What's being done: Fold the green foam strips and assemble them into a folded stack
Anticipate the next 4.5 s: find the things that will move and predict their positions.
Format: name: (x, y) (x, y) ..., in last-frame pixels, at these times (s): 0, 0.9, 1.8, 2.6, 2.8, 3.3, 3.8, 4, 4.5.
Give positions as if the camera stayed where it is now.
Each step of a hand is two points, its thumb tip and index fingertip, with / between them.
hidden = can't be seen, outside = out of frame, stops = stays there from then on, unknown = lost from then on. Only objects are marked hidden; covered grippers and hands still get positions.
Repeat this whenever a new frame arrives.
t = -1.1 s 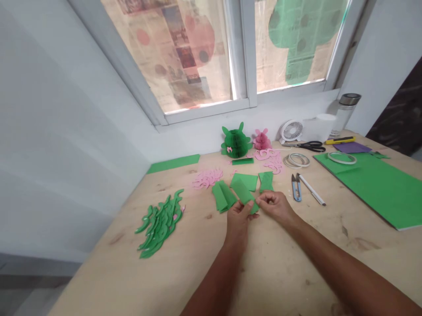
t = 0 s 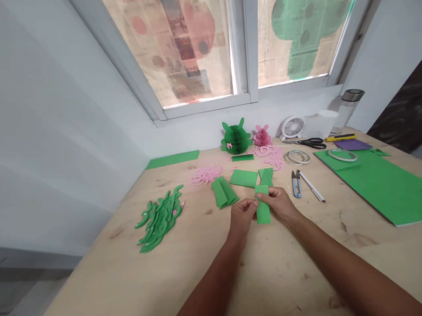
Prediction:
green foam strip: (263, 205) (267, 212) (264, 212) (276, 198) (278, 194) (263, 203) (249, 195) (233, 196) (223, 195)
left hand: (261, 201)/(261, 209) (264, 207)/(264, 216) (259, 203)/(260, 209) (268, 212)/(269, 219) (262, 209)/(263, 216) (257, 201)/(257, 209) (216, 192)/(213, 185) (216, 194)/(211, 185) (220, 197)/(216, 185)
right hand: (257, 198)/(259, 200) (265, 188)/(268, 191) (258, 197)/(262, 200) (272, 181)/(274, 183) (275, 177)/(276, 179) (259, 193)/(261, 199) (250, 194)/(258, 202) (238, 192)/(243, 198) (228, 189)/(230, 197)

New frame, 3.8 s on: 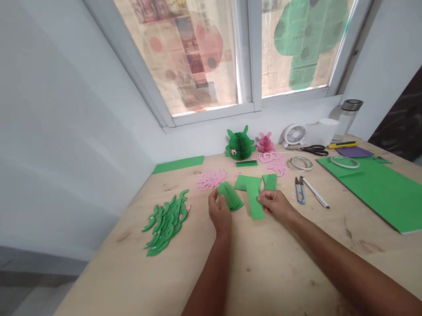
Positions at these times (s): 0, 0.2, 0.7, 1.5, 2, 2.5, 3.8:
green foam strip: (255, 199) (239, 200) (228, 200) stops
green foam strip: (246, 183) (246, 183) (246, 183) (245, 183) (246, 184) (248, 187) (258, 211)
left hand: (222, 196)/(219, 190) (221, 198)/(216, 189) (225, 201)/(221, 190) (228, 203)/(228, 192) (228, 203)/(227, 192) (228, 200)/(228, 190) (256, 200)/(257, 210)
right hand: (255, 199)/(263, 206) (243, 197)/(248, 203) (232, 194)/(235, 201) (249, 190)/(251, 178) (253, 183)/(252, 180) (256, 181)/(260, 190) (262, 207)/(263, 216)

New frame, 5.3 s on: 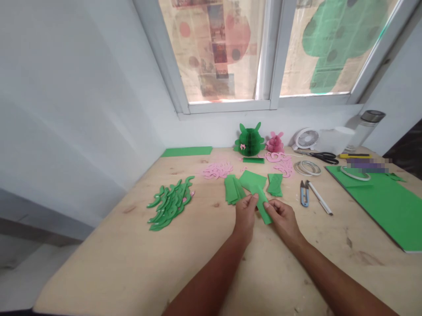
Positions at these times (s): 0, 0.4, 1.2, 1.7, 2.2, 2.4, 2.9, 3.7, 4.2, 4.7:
green foam strip: (262, 205) (263, 206) (262, 206) (264, 206) (274, 218) stops
left hand: (260, 195)/(257, 207) (260, 195)/(257, 207) (260, 195)/(257, 207) (260, 196)/(258, 209) (275, 206)/(266, 220) (275, 206)/(266, 220) (273, 204)/(272, 213) (271, 205)/(274, 210) stops
right hand: (265, 205)/(266, 214) (265, 205)/(266, 214) (265, 205)/(264, 213) (270, 201)/(269, 200) (273, 201)/(273, 206) (273, 202)/(273, 206) (273, 201)/(272, 205) (273, 201)/(273, 204) (271, 202)/(272, 204) (274, 199)/(273, 201)

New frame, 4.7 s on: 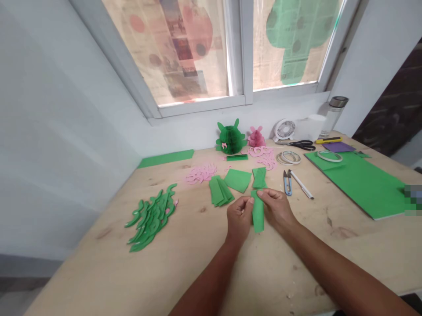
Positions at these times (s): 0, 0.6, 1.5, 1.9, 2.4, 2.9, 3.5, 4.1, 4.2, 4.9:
green foam strip: (258, 212) (257, 212) (255, 211) (255, 209) (252, 206) (251, 205) (252, 203) (253, 200) stops
left hand: (253, 201)/(257, 204) (253, 200)/(256, 206) (250, 199)/(253, 204) (249, 198)/(252, 204) (244, 195)/(247, 202) (243, 194)/(245, 203) (245, 194)/(246, 199) (248, 196)/(248, 201) (248, 196)/(248, 202) (251, 197)/(250, 204)
right hand: (258, 194)/(258, 196) (261, 190)/(259, 196) (257, 194)/(256, 197) (256, 194)/(255, 198) (250, 200)/(252, 202) (247, 206)/(257, 209) (249, 204)/(252, 206) (252, 200)/(253, 202) stops

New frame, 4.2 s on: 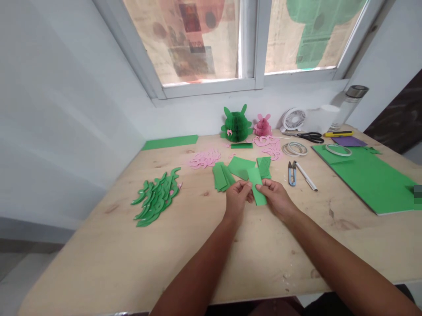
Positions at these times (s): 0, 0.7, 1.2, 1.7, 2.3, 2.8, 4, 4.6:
left hand: (252, 183)/(251, 189) (255, 184)/(253, 192) (256, 184)/(253, 191) (256, 184)/(253, 191) (255, 185)/(253, 191) (253, 185)/(251, 190) (260, 189)/(255, 196) (262, 190)/(256, 197)
right hand: (256, 188)/(256, 190) (256, 187)/(258, 189) (256, 187)/(258, 189) (257, 187)/(259, 189) (260, 183)/(260, 190) (261, 181)/(262, 191) (271, 173)/(271, 178) (263, 182)/(264, 186)

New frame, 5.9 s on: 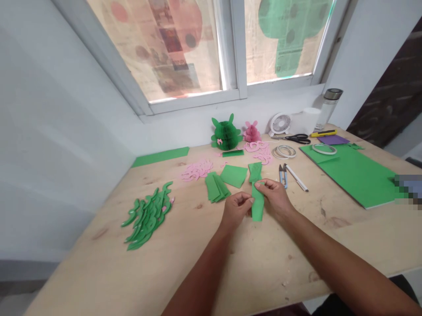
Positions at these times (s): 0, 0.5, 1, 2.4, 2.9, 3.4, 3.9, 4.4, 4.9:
left hand: (256, 199)/(253, 203) (255, 199)/(253, 204) (255, 199)/(253, 204) (252, 197)/(249, 201) (252, 196)/(249, 202) (250, 196)/(247, 201) stops
right hand: (255, 185)/(256, 186) (255, 186)/(256, 186) (255, 186)/(256, 186) (252, 189)/(253, 191) (251, 190)/(252, 192) (250, 191)/(250, 192) (252, 189)/(251, 191) (254, 186)/(254, 194) (255, 185)/(256, 195)

